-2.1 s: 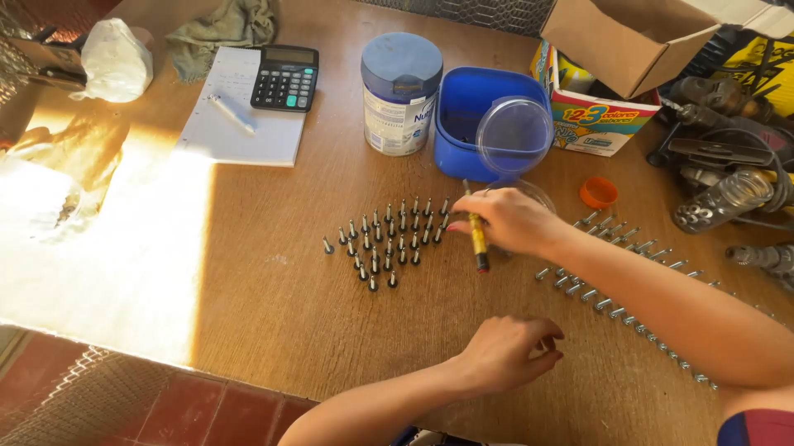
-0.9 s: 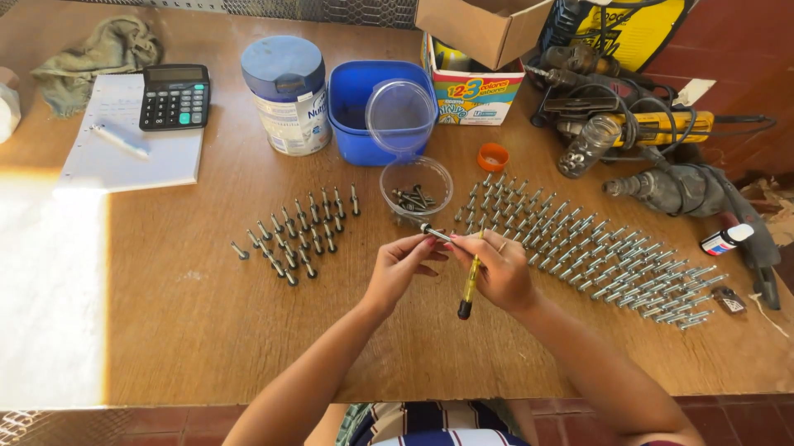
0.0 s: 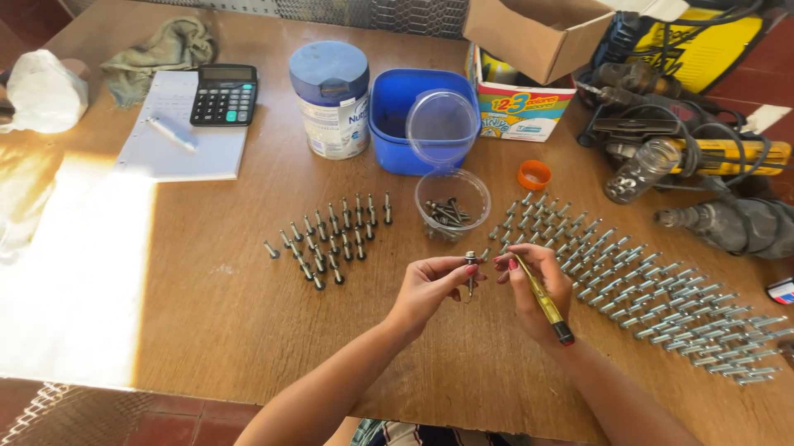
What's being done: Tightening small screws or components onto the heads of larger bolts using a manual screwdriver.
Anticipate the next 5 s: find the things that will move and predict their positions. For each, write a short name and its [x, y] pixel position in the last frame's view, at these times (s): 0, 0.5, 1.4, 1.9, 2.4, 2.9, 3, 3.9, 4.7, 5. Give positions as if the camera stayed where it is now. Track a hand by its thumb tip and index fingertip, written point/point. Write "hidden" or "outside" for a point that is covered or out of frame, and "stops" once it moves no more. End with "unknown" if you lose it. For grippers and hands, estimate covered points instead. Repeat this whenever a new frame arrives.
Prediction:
yellow screwdriver with black and red cap: [541, 297] [559, 287] [561, 293] [561, 294] [561, 294] [557, 296] [557, 296] [564, 292] [567, 284] [573, 287]
steel bolt with dark washer: [470, 270] [476, 279] [475, 282] [477, 282] stops
left hand: [474, 268]/[476, 260] [479, 275]/[480, 267] [476, 273]/[486, 273] [478, 276]/[485, 272] [481, 277]/[483, 271] [484, 279]/[483, 271] [482, 281]/[481, 272] [481, 276]/[485, 271] [482, 279]/[487, 274] [484, 281]/[487, 277]
right hand: [515, 260]/[512, 250] [505, 264]/[502, 258] [496, 276]/[496, 270] [493, 277]/[496, 271] [494, 278]/[495, 270] [491, 279]/[493, 272] [491, 280]/[492, 273] [511, 267]/[514, 262] [495, 281]/[506, 277] [498, 281]/[509, 278]

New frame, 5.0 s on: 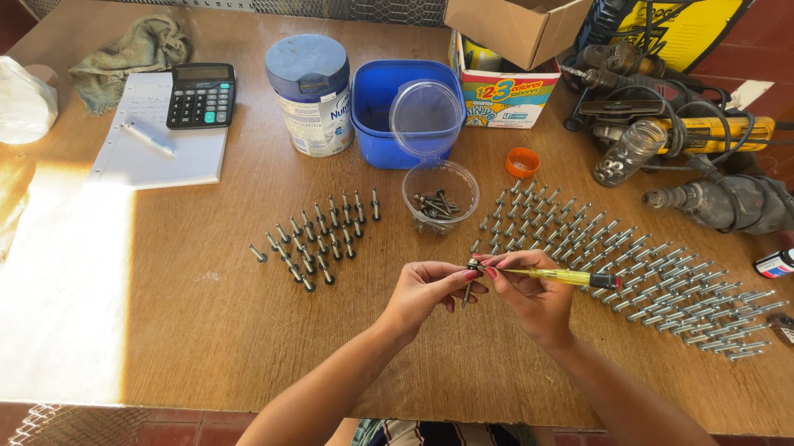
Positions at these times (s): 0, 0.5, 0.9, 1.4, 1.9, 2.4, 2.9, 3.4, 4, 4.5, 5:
yellow screwdriver with black and red cap: [561, 276] [556, 283] [555, 286] [554, 288] [556, 287] [552, 298] [555, 300] [556, 298] [551, 301] [546, 305] [544, 306]

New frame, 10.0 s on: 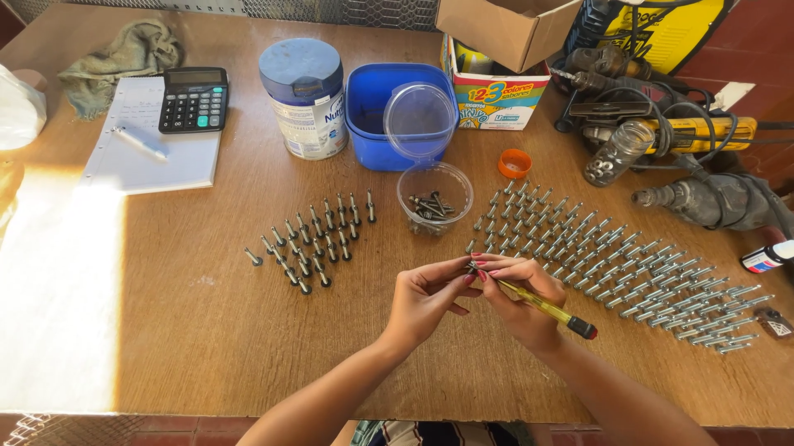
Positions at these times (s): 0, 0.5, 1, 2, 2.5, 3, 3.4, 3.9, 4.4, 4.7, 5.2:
yellow screwdriver with black and red cap: [542, 305] [541, 303] [541, 305] [540, 306] [537, 307] [541, 271] [513, 287] [518, 296] stops
steel bolt with dark washer: [471, 268] [469, 267] [470, 268] [470, 268] [468, 268] [456, 257] [457, 258] [462, 267] [463, 270] [458, 265] [462, 259]
left hand: [474, 279]/[472, 259] [471, 276]/[469, 257] [472, 280]/[468, 258] [476, 280]/[472, 259] [473, 282]/[468, 262] [464, 267]/[457, 243] [462, 265]/[458, 246] [467, 275]/[464, 256] [469, 277]/[466, 256] [468, 270]/[462, 249] [473, 279]/[460, 247]
right hand: [475, 271]/[491, 281] [473, 273]/[489, 281] [474, 274]/[488, 282] [474, 275]/[489, 281] [473, 276]/[487, 284] [504, 257]/[479, 256] [470, 272]/[451, 272] [460, 287]/[458, 288] [457, 292]/[465, 293] [456, 289]/[450, 289] [463, 282]/[459, 278]

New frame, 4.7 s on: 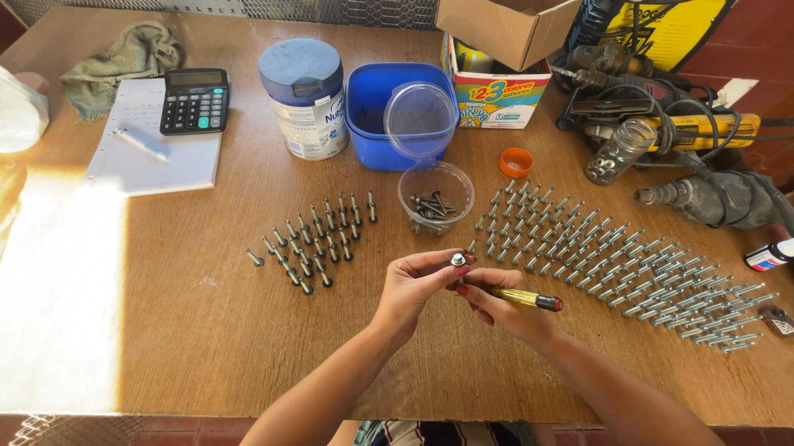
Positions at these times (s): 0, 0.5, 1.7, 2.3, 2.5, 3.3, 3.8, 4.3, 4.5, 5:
yellow screwdriver with black and red cap: [515, 296] [516, 295] [431, 204] [397, 223] [369, 250] [474, 275] [544, 326] [560, 278] [565, 260] [563, 298]
steel bolt with dark washer: [346, 248] [346, 248] [346, 248] [346, 248] [346, 249] [421, 219] [446, 252] [463, 273] [464, 277] [467, 285]
left hand: [469, 269]/[464, 249] [474, 278]/[461, 246] [481, 300]/[480, 290] [483, 307]/[482, 285] [482, 310]/[480, 290] [420, 233]/[430, 223] [446, 248]/[458, 240] [461, 265]/[481, 274] [463, 268]/[484, 276] [466, 273]/[487, 283]
right hand: [458, 288]/[451, 288] [464, 282]/[460, 278] [454, 193]/[455, 193] [361, 230]/[362, 223] [340, 255]/[344, 242] [430, 229]/[424, 225] [498, 282]/[498, 277] [500, 268]/[493, 250] [502, 268]/[495, 258] [492, 280]/[500, 282]

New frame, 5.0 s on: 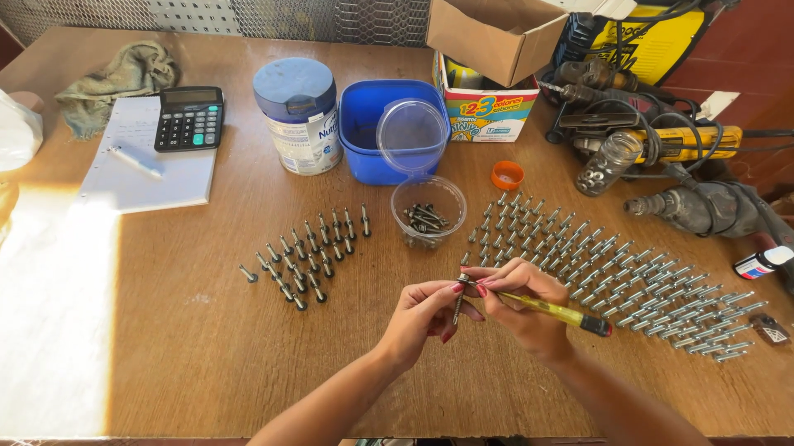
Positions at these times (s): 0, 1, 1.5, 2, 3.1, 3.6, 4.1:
yellow screwdriver with black and red cap: [552, 310] [543, 315] [542, 314] [541, 313] [484, 309] [381, 332] [471, 328]
steel bolt with dark washer: [459, 297] [457, 297] [458, 298] [458, 298] [407, 303] [321, 360] [403, 303]
left hand: [457, 285]/[478, 296] [456, 285]/[474, 297] [459, 288]/[469, 281] [460, 288]/[469, 281] [408, 300]/[423, 316] [315, 354]/[334, 361] [404, 307]/[409, 294]
right hand: [482, 293]/[490, 294] [477, 294]/[480, 292] [471, 292]/[482, 290] [470, 292]/[480, 290] [419, 309]/[423, 301] [320, 349]/[329, 346] [397, 311]/[406, 309]

